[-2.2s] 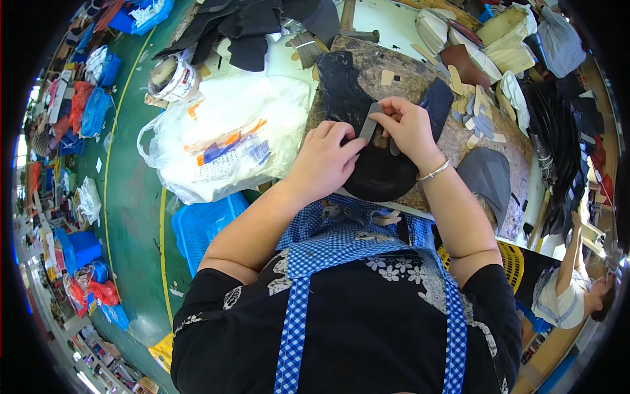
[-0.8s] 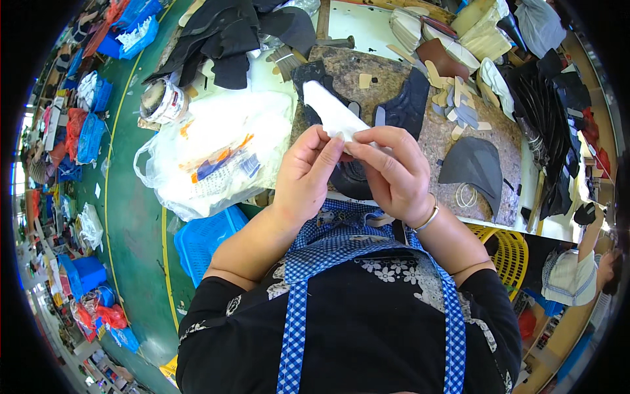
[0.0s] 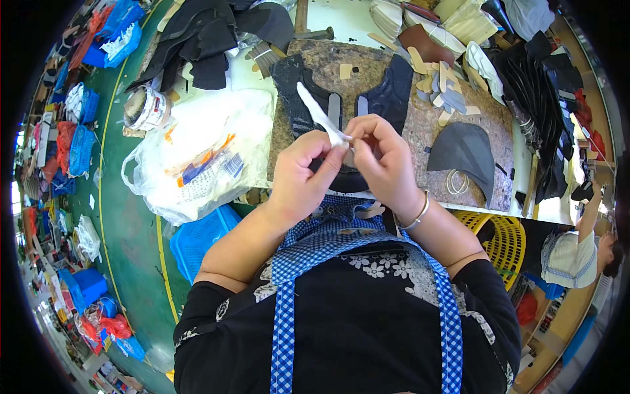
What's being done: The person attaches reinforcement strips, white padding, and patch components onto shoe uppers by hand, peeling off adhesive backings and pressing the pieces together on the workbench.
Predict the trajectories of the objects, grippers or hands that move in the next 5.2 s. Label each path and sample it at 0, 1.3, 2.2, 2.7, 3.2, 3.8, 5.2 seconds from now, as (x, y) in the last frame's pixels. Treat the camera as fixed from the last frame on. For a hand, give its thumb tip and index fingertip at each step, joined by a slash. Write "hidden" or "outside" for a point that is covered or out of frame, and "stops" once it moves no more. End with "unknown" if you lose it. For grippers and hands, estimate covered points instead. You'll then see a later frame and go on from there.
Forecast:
white padding piece: (321, 116) (364, 164) (357, 162) (359, 167) (363, 167) (363, 167) hidden
black toe patch: (465, 155) (465, 155) (465, 155) (465, 155) (467, 152) (496, 134) (360, 166)
left hand: (343, 151)/(335, 158) (330, 153)/(319, 143) (340, 187)/(354, 170) (328, 192)/(337, 180) (334, 167)/(334, 147) (325, 141)/(325, 128) (325, 147)/(317, 133)
right hand: (355, 144)/(353, 140) (387, 164)/(385, 158) (374, 191)/(377, 166) (382, 198)/(380, 176) (446, 169)/(446, 154) (516, 140)/(514, 140) (399, 152)/(409, 130)

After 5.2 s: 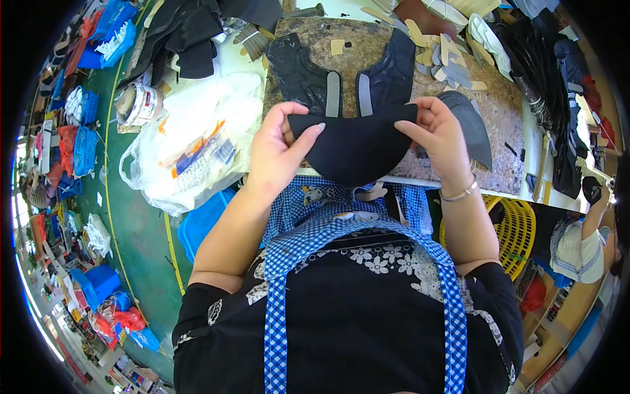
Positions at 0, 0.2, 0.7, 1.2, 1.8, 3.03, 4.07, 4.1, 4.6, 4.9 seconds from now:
black shoe upper: (348, 116) (348, 116) (348, 116) (350, 146) (569, 74) hidden hidden hidden hidden hidden
black shoe upper: hidden hidden hidden hidden (190, 20) (339, 56) (365, 107) (363, 107) (328, 130) (341, 121)
left hand: (317, 127)/(308, 113) (319, 131)/(298, 108) (336, 182)/(344, 164) (299, 127)/(296, 119) (290, 97)/(283, 91) (182, 67)/(177, 61) (281, 66)/(271, 39) (306, 103)/(305, 82) (292, 133)/(287, 103) (335, 155)/(346, 123)
right hand: (398, 130)/(408, 106) (387, 127)/(403, 101) (390, 184)/(379, 153) (399, 102)/(392, 102) (564, 82)/(567, 81) (385, 59)/(379, 64) (391, 114)/(380, 112) (392, 113)/(380, 112) (428, 108)/(427, 108) (465, 106)/(470, 103)

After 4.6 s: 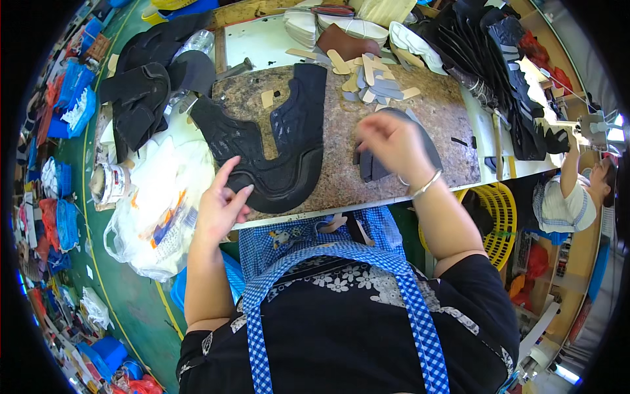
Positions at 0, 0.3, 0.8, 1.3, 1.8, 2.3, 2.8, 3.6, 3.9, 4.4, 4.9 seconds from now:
black shoe upper: (278, 177) (285, 168) (289, 185) stops
grey reinforcement strip: hidden (405, 104) (333, 171) (312, 186) (277, 167) (288, 142) (277, 135) stops
grey reinforcement strip: hidden hidden hidden hidden hidden hidden (358, 74) (400, 52) (283, 121) (282, 147) (300, 162)
left hand: (246, 188)/(236, 161) (288, 199)/(290, 169) (312, 169)/(321, 168) (299, 168)/(305, 166) (273, 174)/(282, 180) (281, 174)/(276, 165) (279, 171)/(289, 157) (287, 163)/(285, 153) (302, 141)/(298, 137) (289, 146)/(298, 139) (304, 165)/(310, 168)
right hand: (364, 132)/(364, 132) (406, 115)/(410, 110) (322, 156)/(321, 148) (310, 169)/(306, 166) (358, 178)/(348, 163) (293, 133)/(295, 126) (347, 81)/(357, 58) (405, 63)/(402, 64) (311, 139)/(302, 126) (303, 148)/(295, 138) (324, 133)/(323, 129)

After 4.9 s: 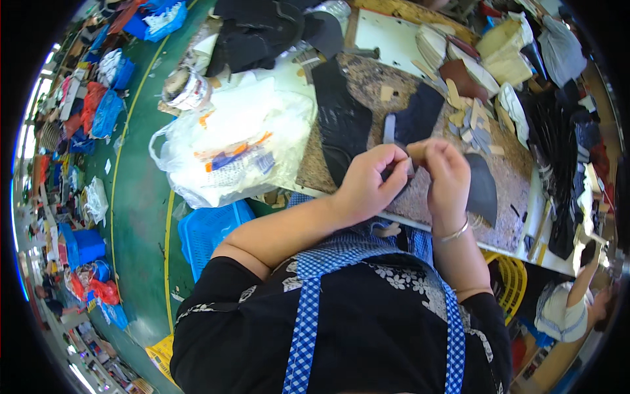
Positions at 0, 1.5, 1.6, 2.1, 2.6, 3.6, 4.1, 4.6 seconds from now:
grey reinforcement strip: (407, 163) (364, 129) stops
white padding piece: hidden (256, 98) (277, 107) (357, 130) (365, 132) (265, 105) (384, 156) (372, 177)
white backing sheet: hidden hidden hidden (356, 130) (367, 125) (411, 59) hidden hidden
left hand: (402, 167)/(404, 172) (253, 112)/(245, 104) (276, 115)/(268, 107) (370, 151)/(362, 151) (371, 157)/(371, 157) (233, 134)/(240, 128) (357, 161)/(353, 142) (353, 198)/(358, 174)
right hand: (429, 148)/(428, 145) (367, 159)/(371, 136) (360, 157)/(366, 132) (375, 162)/(372, 136) (380, 163)/(379, 145) (435, 83)/(435, 77) (416, 153)/(408, 150) (388, 190)/(397, 179)

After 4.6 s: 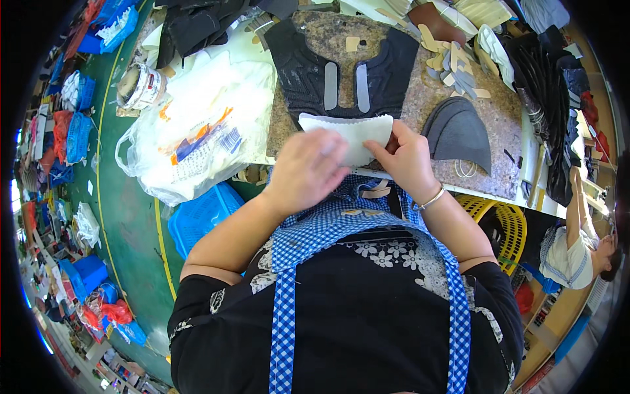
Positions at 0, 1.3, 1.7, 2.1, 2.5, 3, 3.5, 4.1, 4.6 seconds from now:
black shoe upper: (346, 113) (346, 113) (346, 113) (346, 113) (346, 113) (346, 113) (346, 113) hidden (575, 77)
white padding piece: (349, 135) (311, 123) (311, 123) (311, 123) (311, 123) hidden hidden hidden hidden
black toe patch: (461, 135) (464, 136) (464, 137) (545, 69) (356, 155) (342, 132) (345, 131) hidden hidden
left hand: (331, 161)/(333, 135) (429, 133)/(437, 128) (441, 123)/(447, 114) (458, 113)/(455, 91) (330, 147)/(336, 130) (315, 128)/(288, 97) (334, 157)/(338, 140) (232, 84)/(241, 81) (253, 28)/(239, 12)
right hand: (369, 146)/(377, 134) (467, 123)/(471, 118) (477, 115)/(480, 109) (509, 122)/(514, 118) (389, 142)/(381, 131) (382, 125)/(395, 108) (372, 159)/(372, 127) unknown

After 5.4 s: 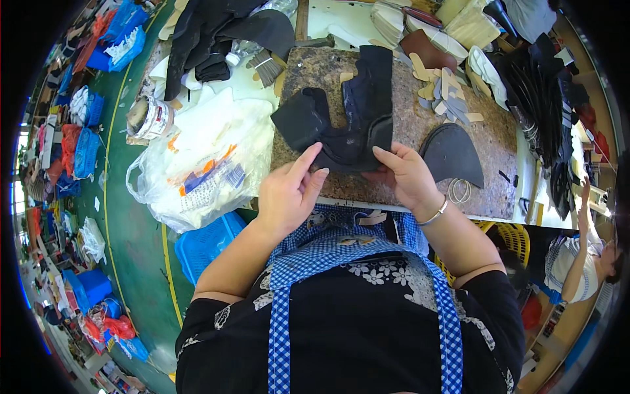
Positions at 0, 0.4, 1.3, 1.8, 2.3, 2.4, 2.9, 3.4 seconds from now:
black shoe upper: (345, 146) (342, 160) (350, 167) (357, 173) stops
grey reinforcement strip: hidden hidden (450, 78) (379, 115) (434, 83) (418, 81) (414, 95) (378, 144)
tan-backed reinforcement strip: hidden hidden hidden (362, 97) (352, 64) stops
tan-backed reinforcement strip: hidden hidden hidden (376, 126) (411, 83) (401, 85) (357, 77) (310, 91)
left hand: (324, 176)/(321, 158) (325, 180)/(317, 145) (333, 134)/(319, 99) (370, 109)/(372, 110) (369, 92)/(367, 85) (386, 89)/(383, 76) (376, 79)/(360, 69) (376, 151)/(379, 149)
right hand: (375, 149)/(364, 148) (379, 174)/(374, 172) (455, 79)/(455, 73) (384, 134)/(380, 122) (442, 82)/(442, 80) (429, 82)/(429, 80) (422, 100)/(423, 94) (389, 153)/(388, 145)

